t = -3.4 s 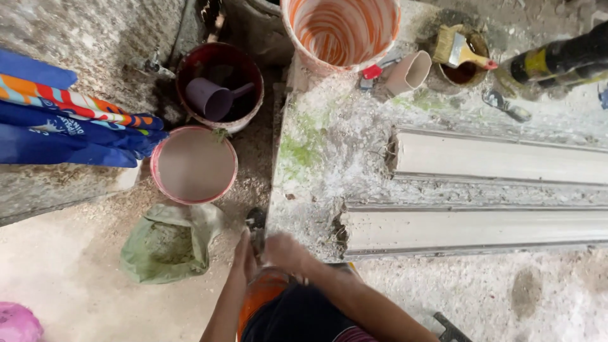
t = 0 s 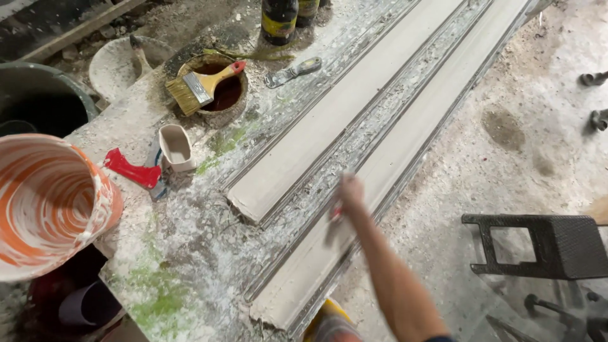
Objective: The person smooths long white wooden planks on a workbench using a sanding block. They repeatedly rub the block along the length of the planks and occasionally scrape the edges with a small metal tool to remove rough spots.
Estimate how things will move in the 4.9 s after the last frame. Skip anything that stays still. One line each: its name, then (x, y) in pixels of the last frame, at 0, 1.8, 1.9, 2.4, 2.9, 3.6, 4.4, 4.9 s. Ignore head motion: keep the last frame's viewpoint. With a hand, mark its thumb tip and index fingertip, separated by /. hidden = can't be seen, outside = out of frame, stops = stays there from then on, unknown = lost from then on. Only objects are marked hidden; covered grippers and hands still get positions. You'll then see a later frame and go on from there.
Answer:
red-handled metal scraper: (339, 205) (417, 104) (415, 106) outside (315, 269) (350, 181) (468, 42) outside
right hand: (342, 174)/(339, 180) (416, 85)/(412, 97) (412, 86)/(408, 98) (244, 299)/(245, 308) (320, 228)/(314, 232) (358, 151)/(355, 156) (469, 16)/(464, 24) outside

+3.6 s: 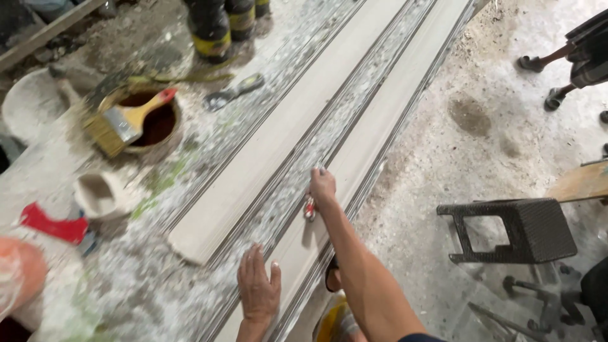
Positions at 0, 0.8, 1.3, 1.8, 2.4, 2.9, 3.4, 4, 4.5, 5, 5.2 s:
red-handled metal scraper: (311, 200) (423, 39) outside (447, 0) outside outside outside outside (358, 123) (227, 304) outside
right hand: (315, 168)/(313, 173) (421, 13)/(417, 21) outside outside outside outside outside (435, 6)/(435, 5) (349, 141)/(349, 136) (211, 341)/(212, 333) outside

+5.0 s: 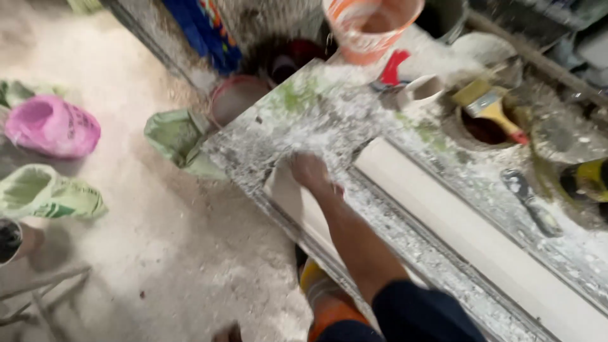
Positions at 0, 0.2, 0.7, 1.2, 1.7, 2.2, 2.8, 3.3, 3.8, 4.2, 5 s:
red-handled metal scraper: (321, 179) (292, 162) (246, 148) (245, 232) (307, 245) (281, 222) (359, 222) (278, 230) (235, 211) (234, 203) (242, 198)
right hand: (297, 164)/(301, 165) (277, 148)/(279, 153) (244, 155)/(240, 147) (239, 224)/(248, 225) (294, 237)/(303, 231) (272, 223)/(277, 215) (357, 217)/(353, 206) (274, 226)/(279, 220) (241, 199)/(247, 200) (250, 191)/(251, 199) (248, 188)/(249, 196)

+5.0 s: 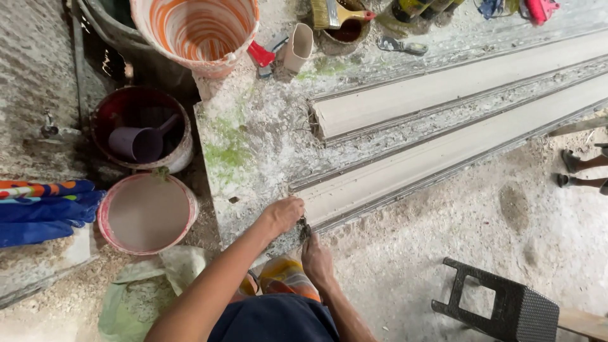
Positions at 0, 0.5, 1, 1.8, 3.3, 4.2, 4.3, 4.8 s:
red-handled metal scraper: (311, 249) (305, 243) (304, 239) (314, 249) (306, 238) (338, 265) (320, 266) (295, 226)
left hand: (281, 217)/(281, 213) (282, 235)/(290, 229) (289, 238)/(291, 230) (291, 220)/(290, 218) (284, 201)/(281, 192) (293, 229)/(287, 191) (296, 234)/(289, 188) (280, 195)/(288, 184)
right hand: (305, 239)/(310, 242) (300, 232)/(303, 235) (299, 228)/(303, 232) (304, 224)/(306, 229) (298, 220)/(303, 221) (317, 236)/(316, 233) (310, 257)/(309, 249) (286, 227)/(288, 219)

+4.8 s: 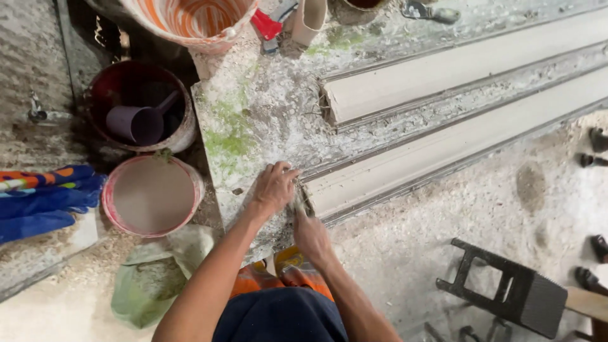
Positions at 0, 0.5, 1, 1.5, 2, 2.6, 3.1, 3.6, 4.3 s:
red-handled metal scraper: (305, 219) (297, 196) (281, 208) (270, 232) (321, 184) (324, 164) (303, 162) (253, 238) (280, 264)
left hand: (290, 185)/(298, 173) (296, 168)/(291, 165) (289, 166)/(288, 160) (251, 178)/(260, 162) (264, 196)/(257, 161) (284, 165)/(272, 142) (209, 273)/(200, 274) (211, 254)/(225, 242) (201, 295)/(196, 299)
right hand: (296, 221)/(297, 211) (286, 200)/(289, 189) (278, 213)/(281, 201) (262, 231)/(265, 211) (312, 188)/(296, 179) (321, 168)/(303, 172) (297, 177)/(280, 188) (259, 239)/(240, 249) (273, 274)/(261, 256)

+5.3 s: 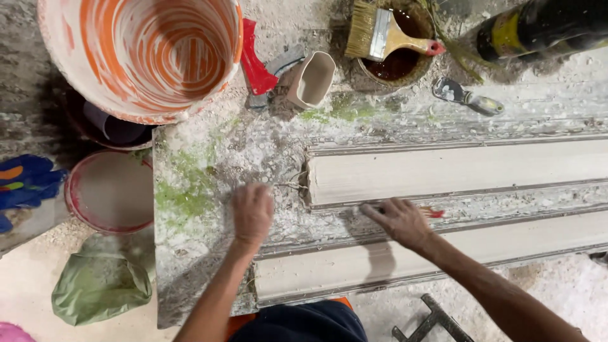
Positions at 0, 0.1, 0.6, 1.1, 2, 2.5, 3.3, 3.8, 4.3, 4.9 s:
red-handled metal scraper: (401, 212) (372, 223) (305, 248) (313, 233) (303, 234) (306, 236) (313, 224) (312, 230) (316, 253) (307, 217)
left hand: (277, 197)/(276, 190) (269, 188)/(267, 179) (296, 185)/(296, 184) (301, 174)/(300, 177) (298, 166)/(296, 164) (285, 177)/(289, 179) (326, 170)/(323, 172) (326, 175)/(329, 169) (303, 181)/(299, 176) (298, 183)/(297, 187)
right hand: (383, 221)/(361, 207) (359, 225)/(338, 210) (302, 229)/(306, 235) (307, 214)/(311, 217) (304, 206)/(306, 213) (307, 207)/(309, 212) (304, 198)/(308, 204) (305, 197)/(314, 199) (313, 221)/(315, 228) (303, 189)/(307, 194)

